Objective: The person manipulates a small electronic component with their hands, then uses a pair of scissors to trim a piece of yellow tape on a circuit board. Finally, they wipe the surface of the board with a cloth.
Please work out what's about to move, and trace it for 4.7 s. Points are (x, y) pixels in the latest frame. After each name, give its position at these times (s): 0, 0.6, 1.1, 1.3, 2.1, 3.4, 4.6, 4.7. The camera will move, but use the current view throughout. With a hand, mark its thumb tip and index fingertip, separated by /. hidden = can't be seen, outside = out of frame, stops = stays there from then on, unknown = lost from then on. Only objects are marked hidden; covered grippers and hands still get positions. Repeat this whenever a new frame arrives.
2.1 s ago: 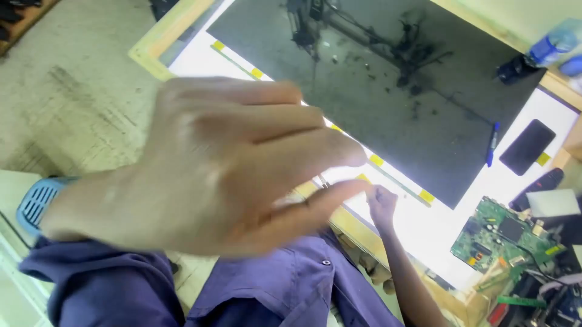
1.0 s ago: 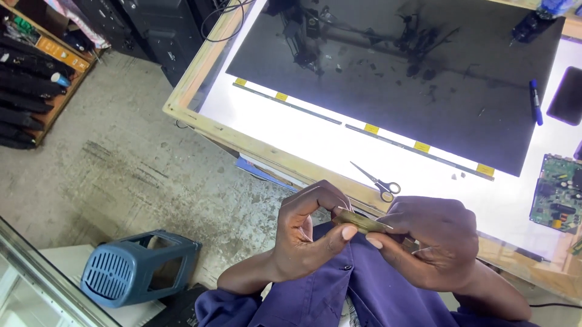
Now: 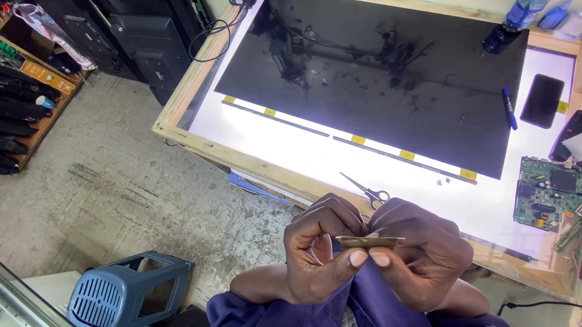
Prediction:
small yellow flexible circuit film: (370, 242) (382, 246) (390, 243) (392, 244) (393, 252) (391, 249) (387, 246) (386, 245)
left hand: (362, 250)/(350, 248) (387, 253)/(386, 229) (394, 246)/(394, 232) (397, 246)/(396, 233) (396, 251)/(396, 243) (398, 245)/(398, 238) (395, 242)/(393, 241) (394, 243)/(395, 238)
right hand: (371, 252)/(372, 241) (394, 247)/(392, 246) (399, 244)/(396, 245) (400, 244)/(396, 247) (400, 253)/(398, 256) (400, 251)/(400, 259) (397, 249)/(397, 253) (399, 248)/(398, 251)

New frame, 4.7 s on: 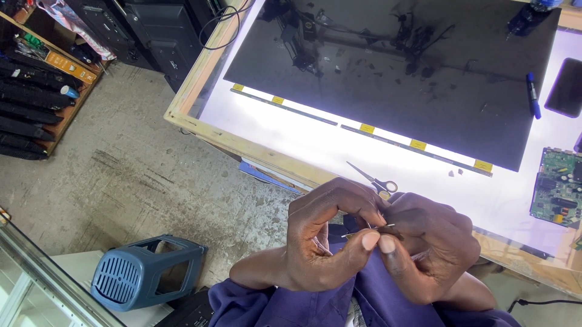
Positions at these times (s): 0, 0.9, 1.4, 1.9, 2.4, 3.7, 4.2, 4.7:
left hand: (374, 228)/(377, 223) (380, 227)/(380, 224) (387, 227)/(383, 226) (388, 229)/(384, 228) (387, 228)/(383, 227) (381, 227)/(380, 226) stops
right hand: (384, 235)/(385, 238) (412, 235)/(406, 225) (413, 233)/(415, 222) (410, 232)/(412, 224) (411, 232)/(413, 222) (391, 230)/(397, 224) (388, 233)/(393, 226) (388, 234)/(393, 227)

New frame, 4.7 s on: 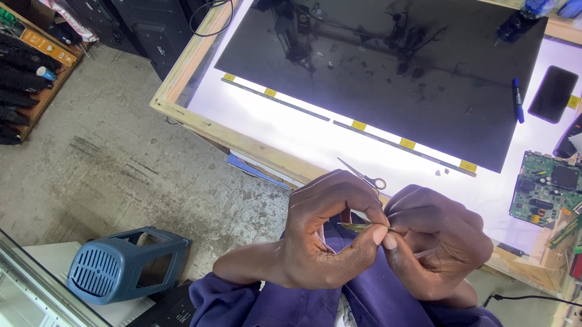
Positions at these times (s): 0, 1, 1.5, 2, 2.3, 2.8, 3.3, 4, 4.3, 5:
small yellow flexible circuit film: (367, 227) outside outside outside (545, 276) (502, 268) (495, 261) (488, 252) (483, 250) (479, 247)
left hand: (381, 226)/(382, 226) (398, 218)/(399, 221) (397, 214)/(398, 223) (403, 222)/(404, 230) (433, 247)/(438, 241) (464, 262)/(456, 256) (453, 251)/(451, 248) (449, 245)/(450, 242) (442, 243)/(444, 240) (437, 238)/(436, 239)
right hand: (384, 230)/(389, 223) outside outside outside outside/(561, 291) (524, 278)/(501, 262) (487, 264)/(470, 247) (477, 253)/(459, 243) (473, 252)/(458, 242) (466, 249)/(451, 242)

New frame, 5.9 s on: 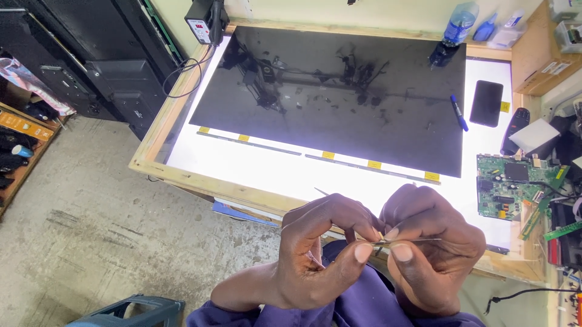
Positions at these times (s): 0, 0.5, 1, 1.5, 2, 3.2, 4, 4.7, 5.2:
small yellow flexible circuit film: (406, 241) (404, 242) (403, 243) (404, 242) (402, 242) (398, 246) (395, 243) (380, 243) (375, 242)
right hand: (398, 243)/(391, 242) (395, 244)/(390, 242) (394, 245)/(389, 242) (394, 244)/(389, 241) (391, 243)/(387, 242) (388, 248)/(384, 243) (382, 247)/(380, 234) (366, 247)/(376, 232) (367, 242)/(377, 231)

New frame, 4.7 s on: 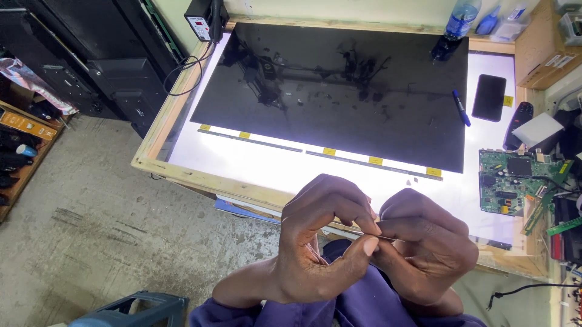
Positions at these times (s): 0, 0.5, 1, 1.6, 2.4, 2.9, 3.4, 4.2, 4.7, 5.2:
small yellow flexible circuit film: (378, 236) (373, 235) (370, 236) (365, 234) (364, 234) (364, 233) (396, 228) (393, 227) (396, 231) (399, 235)
left hand: (374, 238)/(375, 233) (370, 235)/(371, 234) (375, 239)/(372, 236) (376, 240)/(380, 230) (375, 235)/(376, 232) (371, 243)/(375, 228) (345, 230)/(352, 224) (355, 230)/(358, 219) (361, 229)/(361, 227) (367, 232)/(367, 232)
right hand: (365, 240)/(374, 225) (365, 235)/(376, 225) (366, 232)/(372, 229) (362, 233)/(372, 229) (360, 231)/(370, 233) (362, 239)/(369, 231) (390, 230)/(392, 227) (390, 231)/(391, 229) (393, 235)/(392, 229) (384, 235)/(384, 229)

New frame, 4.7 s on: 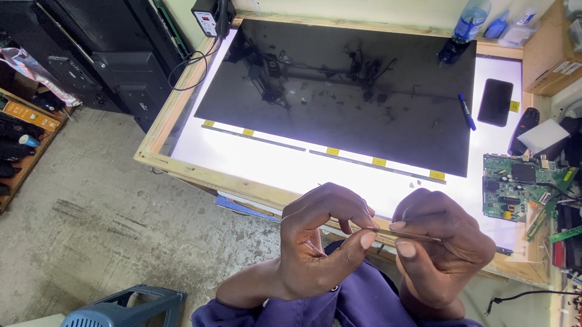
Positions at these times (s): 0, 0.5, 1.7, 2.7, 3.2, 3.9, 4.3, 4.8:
right hand: (401, 238)/(399, 232) (392, 238)/(392, 231) (390, 241)/(389, 237) (390, 238)/(388, 233) (390, 238)/(389, 235) (384, 236)/(384, 228) stops

